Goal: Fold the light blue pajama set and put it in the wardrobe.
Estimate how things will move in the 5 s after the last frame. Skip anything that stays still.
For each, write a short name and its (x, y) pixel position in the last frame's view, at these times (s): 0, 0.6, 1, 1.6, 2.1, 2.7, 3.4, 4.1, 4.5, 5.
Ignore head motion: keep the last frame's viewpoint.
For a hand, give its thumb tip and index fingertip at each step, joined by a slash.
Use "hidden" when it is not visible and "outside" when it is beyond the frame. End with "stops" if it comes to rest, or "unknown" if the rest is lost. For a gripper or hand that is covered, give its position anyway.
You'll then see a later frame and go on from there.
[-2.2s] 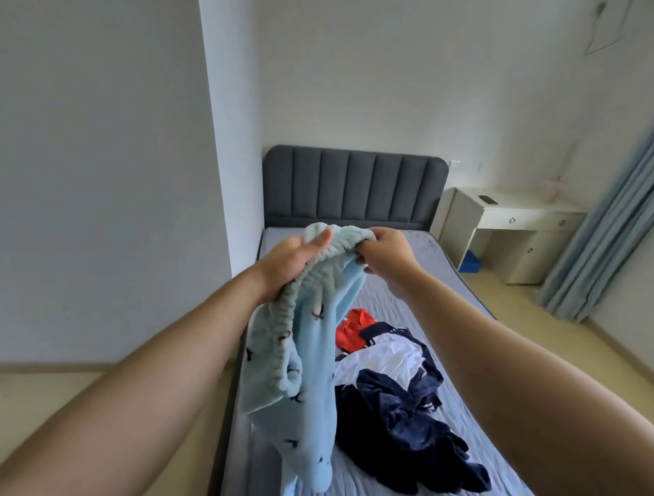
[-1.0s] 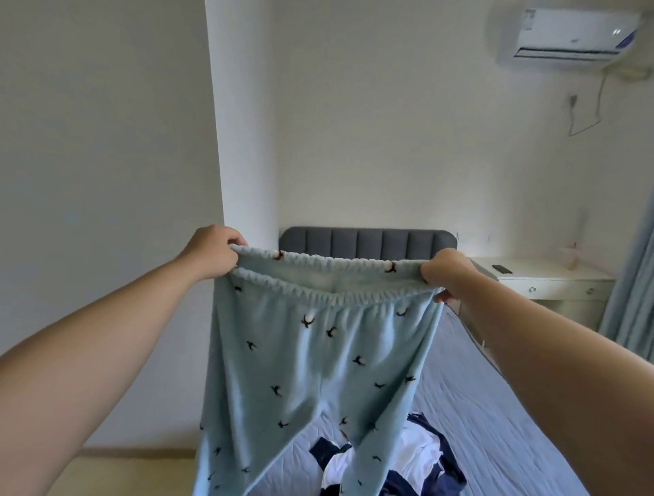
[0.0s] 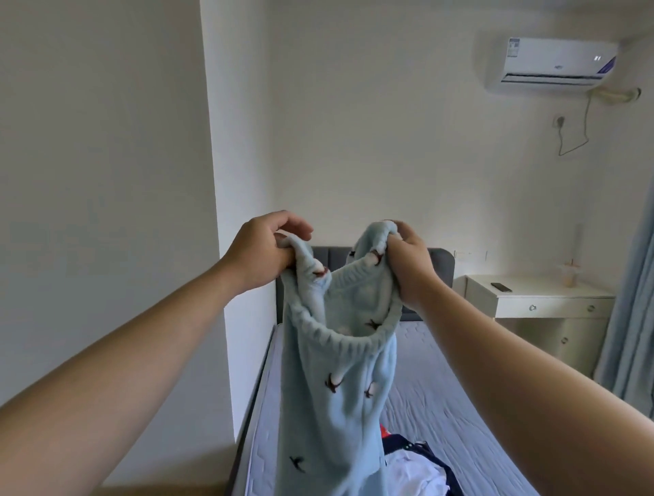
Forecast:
light blue fleece pajama pants: (337, 384) (359, 394) (350, 397) (327, 406) (319, 395) (334, 390) (340, 390) (317, 395) (299, 397) (281, 296)
left hand: (294, 248)/(308, 234) (337, 268)/(358, 235) (325, 272)/(342, 264) (309, 276)/(323, 271) (274, 255)/(292, 255) (278, 276)/(283, 279) (302, 280)/(313, 271) (279, 277)/(286, 285) (276, 294)/(276, 293) (256, 245)/(254, 235)
right hand: (385, 247)/(373, 229) (339, 259)/(350, 261) (361, 277)/(361, 265) (322, 331)/(339, 343) (343, 329)/(363, 305) (378, 284)/(364, 272) (365, 273)/(363, 245) (359, 283)/(334, 275) (333, 291)/(325, 275) (323, 252)/(312, 232)

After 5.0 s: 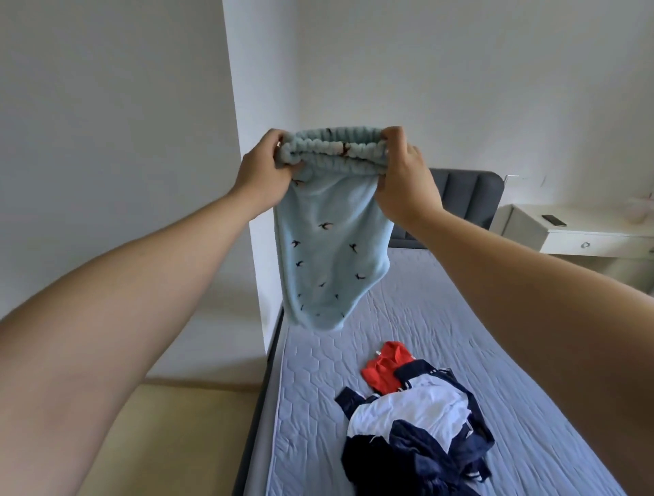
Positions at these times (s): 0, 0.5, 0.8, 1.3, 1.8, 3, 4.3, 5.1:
light blue fleece pajama pants: (332, 235) (322, 413) outside outside outside outside outside outside
left hand: (298, 162)/(294, 147) (292, 417)/(285, 408) outside outside outside (300, 449)/(301, 444) (291, 479)/(287, 481) (318, 454)/(319, 445)
right hand: (397, 177)/(382, 144) (376, 425)/(355, 388) outside outside outside (328, 462)/(331, 448) (334, 479)/(335, 480) (351, 452)/(351, 442)

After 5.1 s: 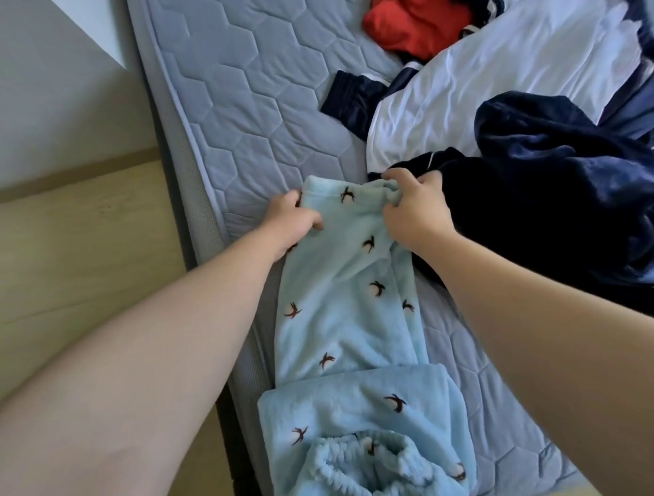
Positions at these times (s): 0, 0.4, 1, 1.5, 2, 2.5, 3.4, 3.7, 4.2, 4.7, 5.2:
light blue fleece pajama pants: (353, 343) (356, 345) (357, 338) (339, 327) (323, 301) (319, 301) (326, 305) (321, 307) (335, 307) (335, 296) (319, 289)
left hand: (321, 226)/(319, 207) (332, 234)/(335, 224) (301, 154)/(302, 197) (267, 195)/(276, 184) (242, 159)/(237, 171) (335, 170)/(349, 171) (261, 196)/(255, 179) (247, 171)/(229, 176) (240, 151)/(239, 173) (237, 153)/(230, 168) (339, 362)/(323, 354)
right hand: (394, 201)/(387, 180) (391, 212)/(387, 195) (390, 210)/(395, 214) (368, 180)/(374, 185) (329, 166)/(345, 177) (356, 300)/(369, 304) (387, 296)/(396, 271) (369, 285)/(359, 252) (330, 169)/(353, 167) (329, 133)/(344, 136) (342, 327)/(355, 319)

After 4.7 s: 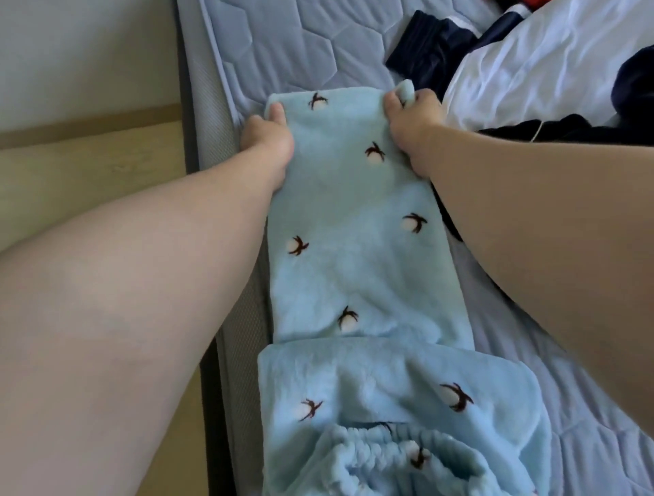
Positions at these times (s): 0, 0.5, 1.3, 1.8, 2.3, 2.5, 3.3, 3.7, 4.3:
light blue fleece pajama pants: (368, 302) (365, 289) (386, 359) hidden (417, 411) (390, 314) (361, 270) (363, 230) (360, 269)
left hand: (272, 105)/(260, 127) (389, 403)/(359, 384) outside/(361, 452) unknown
right hand: (393, 91)/(408, 101) (395, 349)/(411, 339) outside/(493, 397) unknown

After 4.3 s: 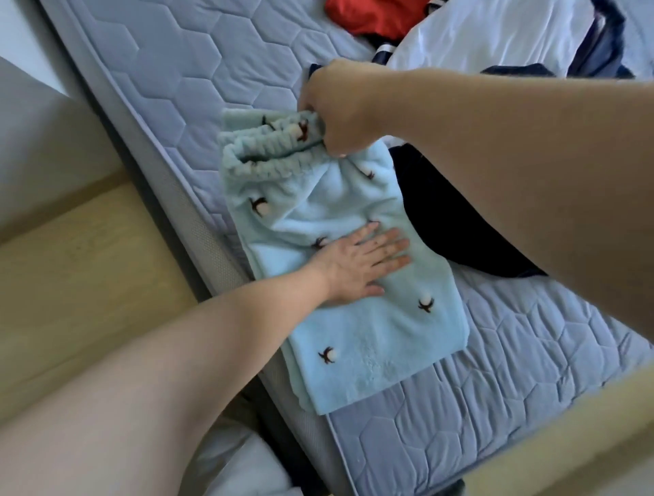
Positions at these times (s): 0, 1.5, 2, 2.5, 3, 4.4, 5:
light blue fleece pajama pants: (342, 281) (369, 315) (375, 338) outside hidden hidden hidden
left hand: (383, 288)/(406, 254) (352, 371)/(322, 372) (360, 383)/(350, 383) unknown
right hand: (338, 144)/(319, 138) (409, 363)/(420, 383) (402, 359)/(392, 361) unknown

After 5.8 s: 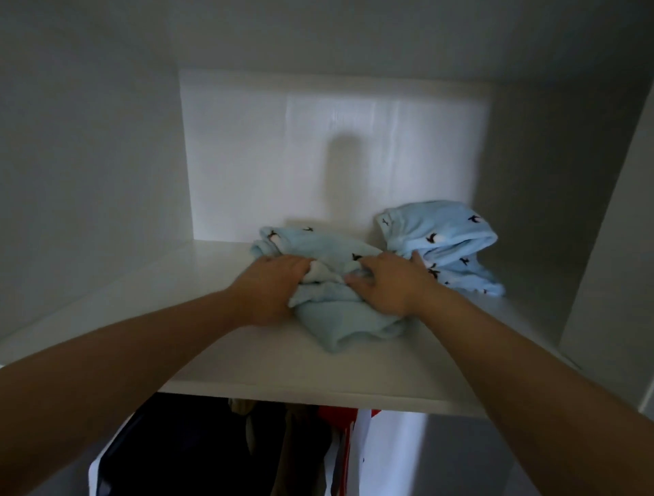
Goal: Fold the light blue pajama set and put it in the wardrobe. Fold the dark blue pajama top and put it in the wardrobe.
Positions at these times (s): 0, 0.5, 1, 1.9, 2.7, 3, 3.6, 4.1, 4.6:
light blue fleece pajama pants: (332, 284) (333, 252) (331, 248) hidden hidden hidden hidden hidden hidden
left hand: (304, 294)/(319, 274) (314, 220)/(311, 235) (309, 238)/(309, 241) unknown
right hand: (347, 274)/(358, 267) (320, 272)/(340, 247) (324, 262)/(342, 243) unknown

